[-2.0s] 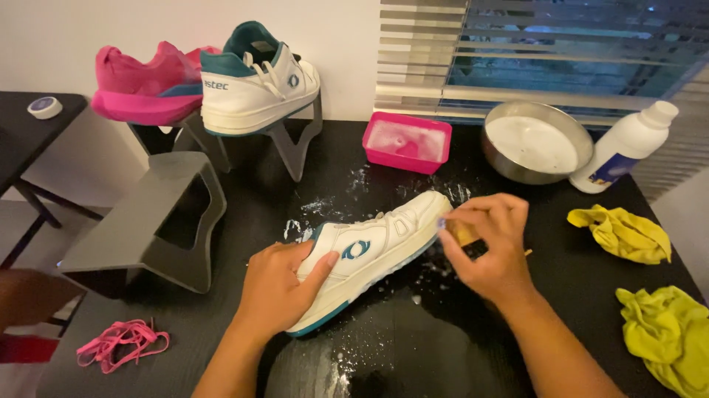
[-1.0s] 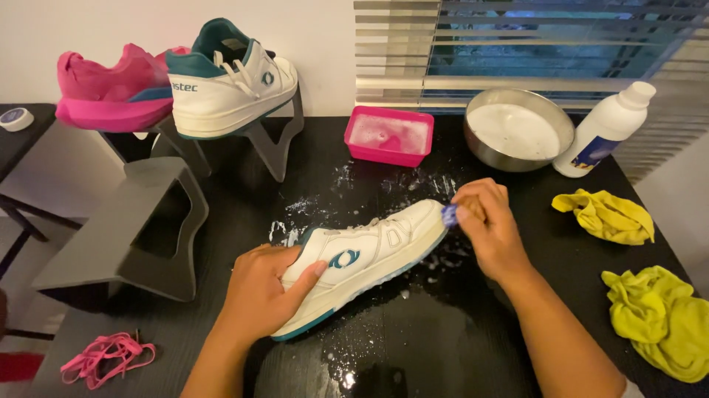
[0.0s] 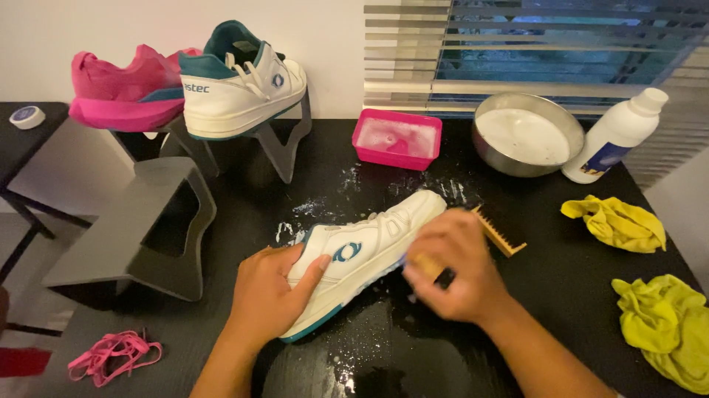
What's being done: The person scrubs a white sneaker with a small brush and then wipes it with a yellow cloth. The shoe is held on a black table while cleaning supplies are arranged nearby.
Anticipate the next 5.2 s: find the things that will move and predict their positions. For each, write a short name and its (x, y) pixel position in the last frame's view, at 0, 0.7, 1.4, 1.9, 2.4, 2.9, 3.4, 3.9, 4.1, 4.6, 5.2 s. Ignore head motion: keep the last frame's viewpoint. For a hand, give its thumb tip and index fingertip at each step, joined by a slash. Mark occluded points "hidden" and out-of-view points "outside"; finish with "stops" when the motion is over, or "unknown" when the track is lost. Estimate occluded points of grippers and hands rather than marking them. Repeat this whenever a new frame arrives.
wooden brush with blue and white bristles: (431, 256) (373, 283) (361, 296) (395, 272) (370, 285) (395, 262) (441, 242) (476, 221) (455, 249) (481, 213) (473, 220)
right hand: (408, 267)/(411, 258) (340, 321)/(345, 298) (331, 342)/(334, 318) (354, 302)/(363, 289) (343, 319)/(345, 307) (364, 286)/(363, 278) (415, 244)/(418, 243) (456, 219)/(459, 210) (436, 256)/(432, 244) (471, 212)/(467, 206) (458, 219)/(459, 215)

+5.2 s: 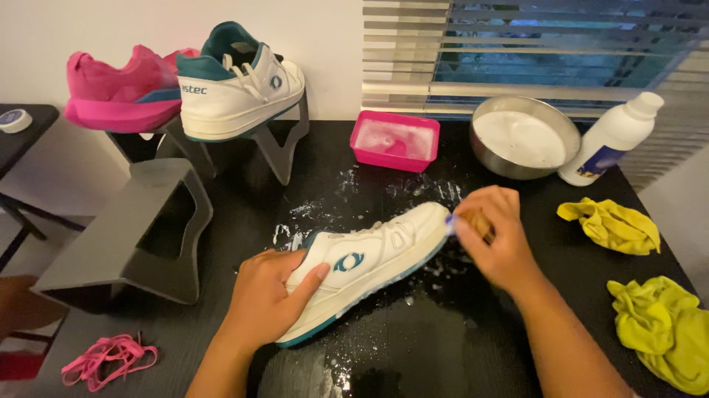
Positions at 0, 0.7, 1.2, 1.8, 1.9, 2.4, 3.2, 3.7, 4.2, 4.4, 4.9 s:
wooden brush with blue and white bristles: (471, 223) (410, 263) (371, 290) (400, 262) (426, 248) (407, 262) (404, 265) (384, 265) (419, 249) (393, 268) (445, 252)
right hand: (456, 223)/(456, 218) (379, 283)/(383, 271) (339, 324)/(352, 305) (368, 281)/(375, 267) (393, 254)/(411, 241) (378, 281)/(387, 264) (366, 295)/(375, 276) (354, 293)/(351, 290) (387, 251)/(389, 241) (367, 296)/(362, 288) (421, 260)/(423, 254)

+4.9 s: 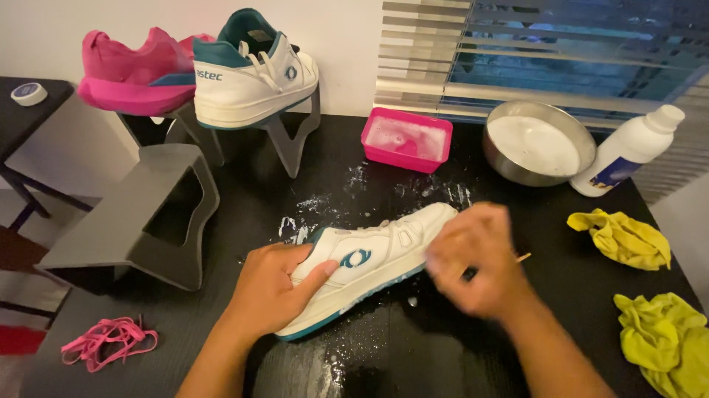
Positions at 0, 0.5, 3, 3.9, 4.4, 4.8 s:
white sneaker with teal trim: (364, 264) (369, 271) (322, 272) (354, 268) (348, 256) (342, 249)
wooden brush with blue and white bristles: (456, 254) (496, 224) (586, 347) stops
small yellow cloth: (623, 239) (623, 239) (605, 215) (433, 252) (360, 277) (331, 336)
left hand: (334, 264)/(285, 278) (333, 265)/(285, 279) (283, 273)/(283, 261) (318, 262)/(295, 282) (308, 244)/(297, 270) (298, 240)/(300, 259)
right hand: (430, 261)/(432, 255) (484, 222)/(481, 217) (603, 211)/(627, 209) (424, 256)/(424, 236) (360, 297)/(345, 271) (348, 338)/(345, 304)

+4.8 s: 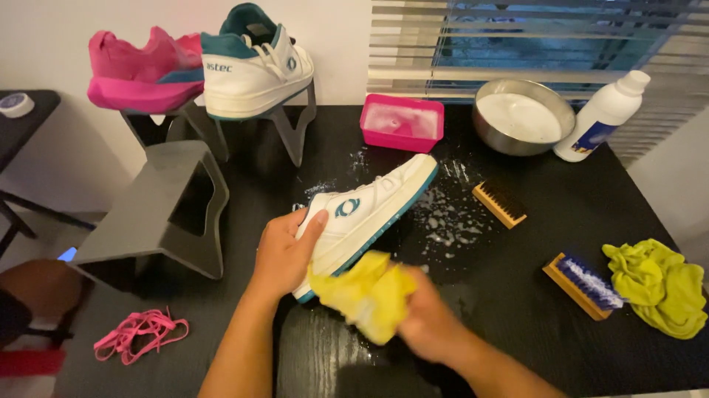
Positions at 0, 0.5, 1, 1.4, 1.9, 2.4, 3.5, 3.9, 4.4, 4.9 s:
small yellow cloth: (366, 293) (436, 155) (418, 162) (440, 142) (414, 177) (321, 289) (450, 150) (388, 229) (530, 191) (632, 191)
left hand: (317, 217)/(319, 236) (322, 219)/(323, 238) (320, 219)/(323, 237) (325, 223)/(325, 240) (327, 219)/(317, 251) (297, 214)/(294, 247) (314, 218)/(308, 257) (313, 216)/(296, 247) (309, 217)/(295, 249) (306, 217)/(299, 254)
right hand: (380, 294)/(373, 265) (461, 130)/(461, 116) (398, 205)/(428, 143) (444, 159)/(445, 134) (420, 195)/(417, 179) (326, 311)/(314, 288) (443, 167)/(452, 141) (371, 261)/(359, 236) (517, 196)/(529, 176) (612, 182)/(631, 166)

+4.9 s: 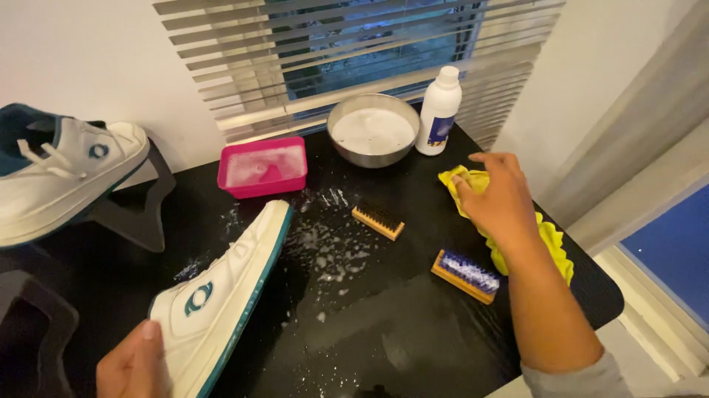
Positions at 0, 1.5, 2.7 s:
white sneaker with teal trim: (216, 304) (330, 255) (338, 242)
small yellow cloth: (465, 188) (475, 205) (475, 205)
left hand: (150, 327)/(154, 374) (309, 308)/(241, 255) (339, 343)/(316, 296)
right hand: (457, 178)/(470, 157) (359, 269)/(343, 243) (359, 261)/(343, 238)

